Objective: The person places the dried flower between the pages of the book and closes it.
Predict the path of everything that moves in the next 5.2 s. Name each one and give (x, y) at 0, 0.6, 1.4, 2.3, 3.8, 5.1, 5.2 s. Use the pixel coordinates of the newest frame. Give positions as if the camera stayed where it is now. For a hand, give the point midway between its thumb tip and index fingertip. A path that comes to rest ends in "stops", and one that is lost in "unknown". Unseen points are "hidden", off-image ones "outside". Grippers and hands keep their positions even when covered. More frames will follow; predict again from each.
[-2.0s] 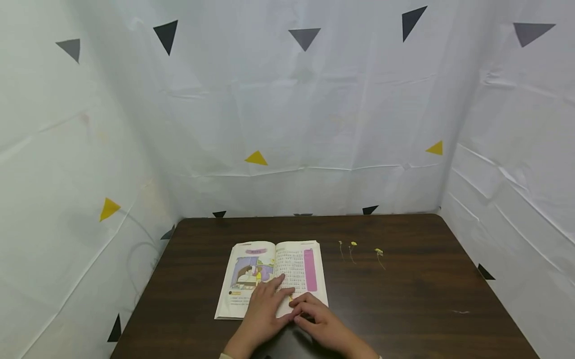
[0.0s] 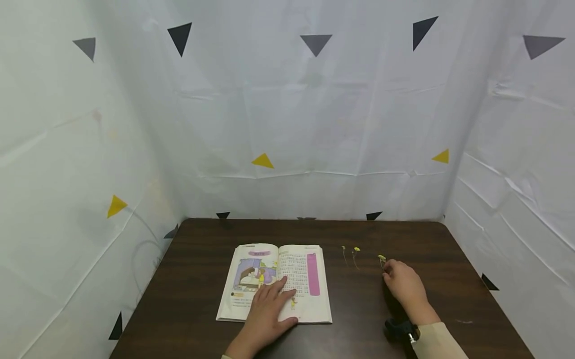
dried flower with pale yellow cluster: (382, 261) (378, 261) (380, 259) (381, 260) (331, 273) (301, 276) (299, 276)
right hand: (382, 268) (384, 270) (381, 269) (379, 269) (333, 280) (306, 280) (305, 281)

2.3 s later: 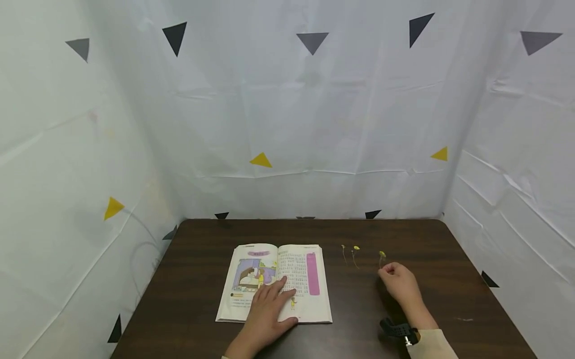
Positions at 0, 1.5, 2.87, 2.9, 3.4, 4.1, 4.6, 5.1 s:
dried flower with pale yellow cluster: (381, 258) (331, 272) (300, 276) (299, 276) (299, 278) (295, 277) (290, 269) (277, 267)
right hand: (379, 268) (333, 279) (305, 280) (305, 280) (300, 285) (295, 285) (296, 285) (300, 289)

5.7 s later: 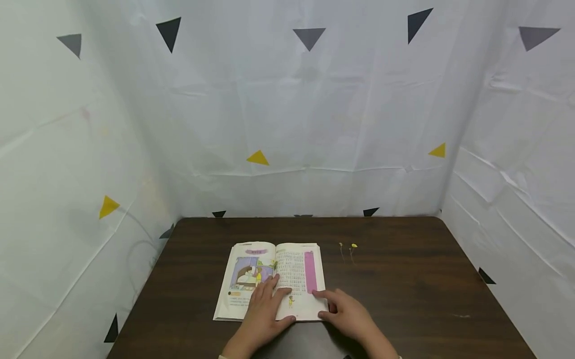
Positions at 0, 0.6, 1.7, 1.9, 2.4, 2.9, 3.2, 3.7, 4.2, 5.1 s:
left hand: (294, 297) (294, 297) (295, 299) (294, 295) (283, 284) (257, 277) (247, 278) (247, 289) (290, 288) (291, 289)
right hand: (316, 298) (317, 291) (302, 293) (296, 301) (293, 308) (293, 309) stops

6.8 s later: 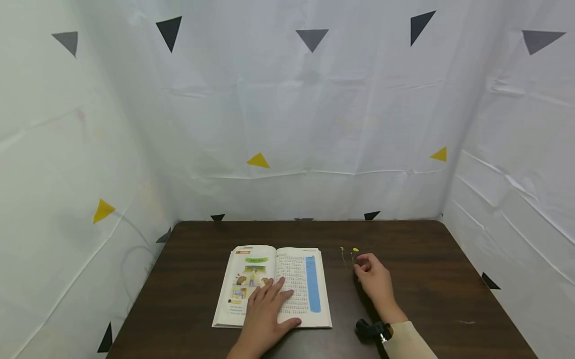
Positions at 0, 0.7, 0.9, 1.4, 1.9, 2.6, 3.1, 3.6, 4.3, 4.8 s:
dried flower with bright yellow head: (354, 254) (354, 255) (353, 255) (354, 253) (351, 253) (354, 251) (344, 256) (322, 265) (294, 274) (285, 278)
left hand: (299, 300) (298, 300) (299, 300) (299, 300) (298, 299) (298, 300) (298, 300) (294, 297) stops
right hand: (355, 258) (356, 265) (356, 266) (353, 258) (356, 262) (357, 265) (345, 268) (323, 278) (293, 286) (288, 285)

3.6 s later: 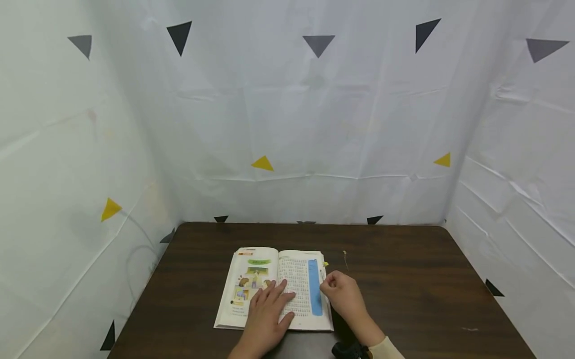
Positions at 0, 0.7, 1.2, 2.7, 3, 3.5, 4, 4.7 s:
dried flower with bright yellow head: (324, 268) (296, 276) (288, 280) (287, 282) (287, 282) (287, 282) (287, 282) hidden
left hand: (296, 299) (291, 294) (294, 296) (295, 296) (295, 297) (294, 297) (291, 295) (287, 283)
right hand: (326, 281) (295, 289) (291, 288) (320, 304) (323, 297) (313, 298) (313, 287) (296, 293)

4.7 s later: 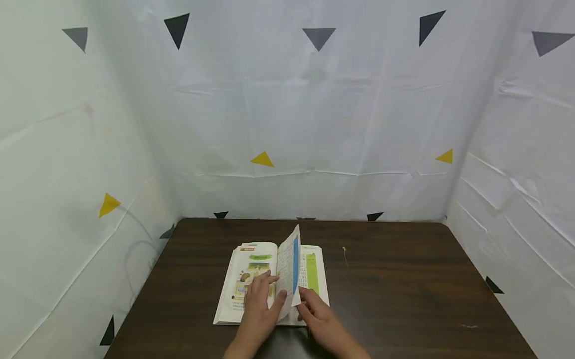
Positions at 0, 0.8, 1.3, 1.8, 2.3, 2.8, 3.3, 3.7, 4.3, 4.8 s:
left hand: (287, 279) (262, 280) (288, 291) (286, 291) (294, 299) stops
right hand: (295, 290) (283, 308) (281, 316) (284, 316) (312, 298) (346, 263) (345, 258) (347, 264) (354, 265) (358, 270)

